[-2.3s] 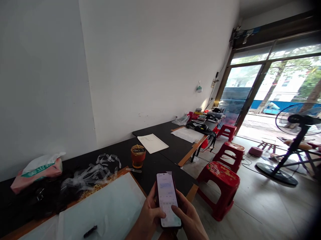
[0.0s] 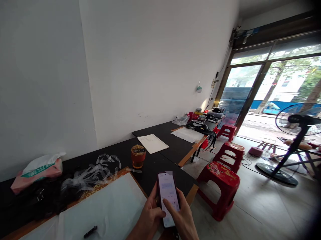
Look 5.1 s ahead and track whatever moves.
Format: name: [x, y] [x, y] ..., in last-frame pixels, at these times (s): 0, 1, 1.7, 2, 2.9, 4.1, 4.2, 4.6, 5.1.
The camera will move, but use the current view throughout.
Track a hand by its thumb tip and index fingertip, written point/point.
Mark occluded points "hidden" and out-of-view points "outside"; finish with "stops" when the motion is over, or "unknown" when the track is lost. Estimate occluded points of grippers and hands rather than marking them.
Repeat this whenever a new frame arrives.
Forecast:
left hand: [164, 215]/[159, 181] [165, 219]/[158, 181] [166, 219]/[159, 181] [166, 220]/[159, 181] [167, 215]/[158, 181] [163, 213]/[159, 182] [163, 211]/[159, 182] [165, 205]/[158, 181] [162, 212]/[159, 182]
right hand: [165, 196]/[170, 187] [173, 203]/[167, 191] [171, 210]/[161, 200] [177, 207]/[167, 195] [177, 211]/[172, 192] [175, 210]/[173, 192] [175, 211]/[173, 192] [175, 208]/[173, 191] [168, 195]/[171, 187]

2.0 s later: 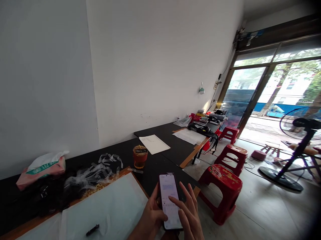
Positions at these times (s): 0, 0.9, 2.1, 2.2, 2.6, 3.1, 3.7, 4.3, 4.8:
left hand: [167, 221]/[160, 182] [168, 216]/[160, 182] [164, 214]/[161, 183] [164, 212]/[161, 183] [166, 206]/[160, 182] [164, 213]/[160, 183] [165, 216]/[161, 182] [165, 219]/[163, 181] [165, 219]/[163, 182]
right hand: [179, 208]/[169, 196] [179, 213]/[174, 193] [177, 212]/[175, 193] [177, 212]/[175, 193] [176, 209]/[175, 192] [170, 196]/[173, 188] [176, 201]/[175, 189] [179, 214]/[174, 189] [175, 205]/[175, 189]

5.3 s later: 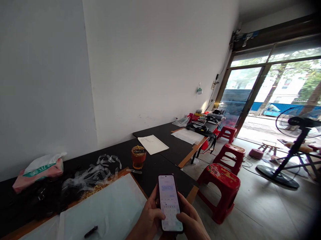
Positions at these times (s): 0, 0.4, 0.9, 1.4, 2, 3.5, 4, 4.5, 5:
left hand: [163, 220]/[163, 181] [163, 220]/[162, 181] [162, 218]/[162, 182] [164, 209]/[159, 183] [166, 224]/[161, 182] [166, 220]/[161, 182] [163, 216]/[161, 183] [165, 209]/[160, 183] [164, 216]/[160, 183]
right hand: [178, 216]/[172, 189] [179, 218]/[172, 189] [176, 211]/[172, 189] [177, 214]/[173, 190] [178, 216]/[174, 191] [175, 205]/[173, 191] [176, 212]/[173, 192] stops

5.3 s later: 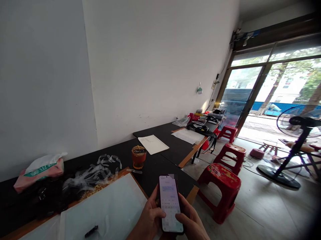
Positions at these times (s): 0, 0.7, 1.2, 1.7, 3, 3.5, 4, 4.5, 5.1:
right hand: [177, 212]/[174, 191] [179, 217]/[174, 190] [174, 215]/[173, 189] [171, 204]/[174, 190] [175, 209]/[174, 190] [179, 219]/[174, 191] [179, 218]/[173, 190] [178, 220]/[174, 190] [178, 215]/[174, 191]

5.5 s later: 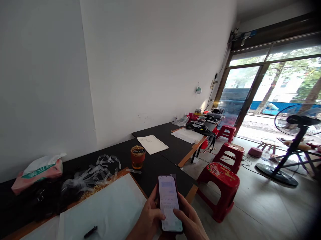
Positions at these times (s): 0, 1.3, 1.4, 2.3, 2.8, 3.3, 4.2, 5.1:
left hand: [163, 220]/[161, 182] [163, 214]/[161, 183] [164, 211]/[160, 184] [163, 213]/[160, 184] [164, 215]/[160, 183] [164, 221]/[161, 182] [167, 219]/[160, 183] [167, 219]/[160, 183]
right hand: [176, 205]/[173, 190] [176, 207]/[174, 192] [176, 208]/[174, 192] [177, 214]/[173, 191] [178, 220]/[173, 189] [178, 219]/[173, 189] [177, 220]/[172, 188] [172, 204]/[172, 190]

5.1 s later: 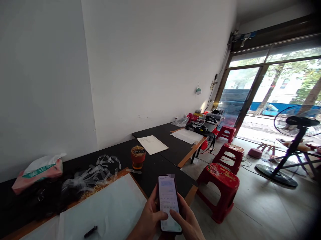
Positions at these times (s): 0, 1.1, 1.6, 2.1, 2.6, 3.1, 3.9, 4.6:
left hand: [167, 219]/[160, 183] [164, 212]/[161, 183] [165, 216]/[162, 183] [164, 219]/[161, 183] [163, 212]/[160, 184] [165, 208]/[160, 183] [168, 219]/[161, 183] [164, 212]/[161, 184]
right hand: [172, 205]/[172, 190] [174, 208]/[174, 190] [172, 218]/[173, 190] [173, 207]/[173, 191] [178, 212]/[174, 192] [178, 213]/[174, 192] [177, 220]/[173, 192] [179, 218]/[175, 192]

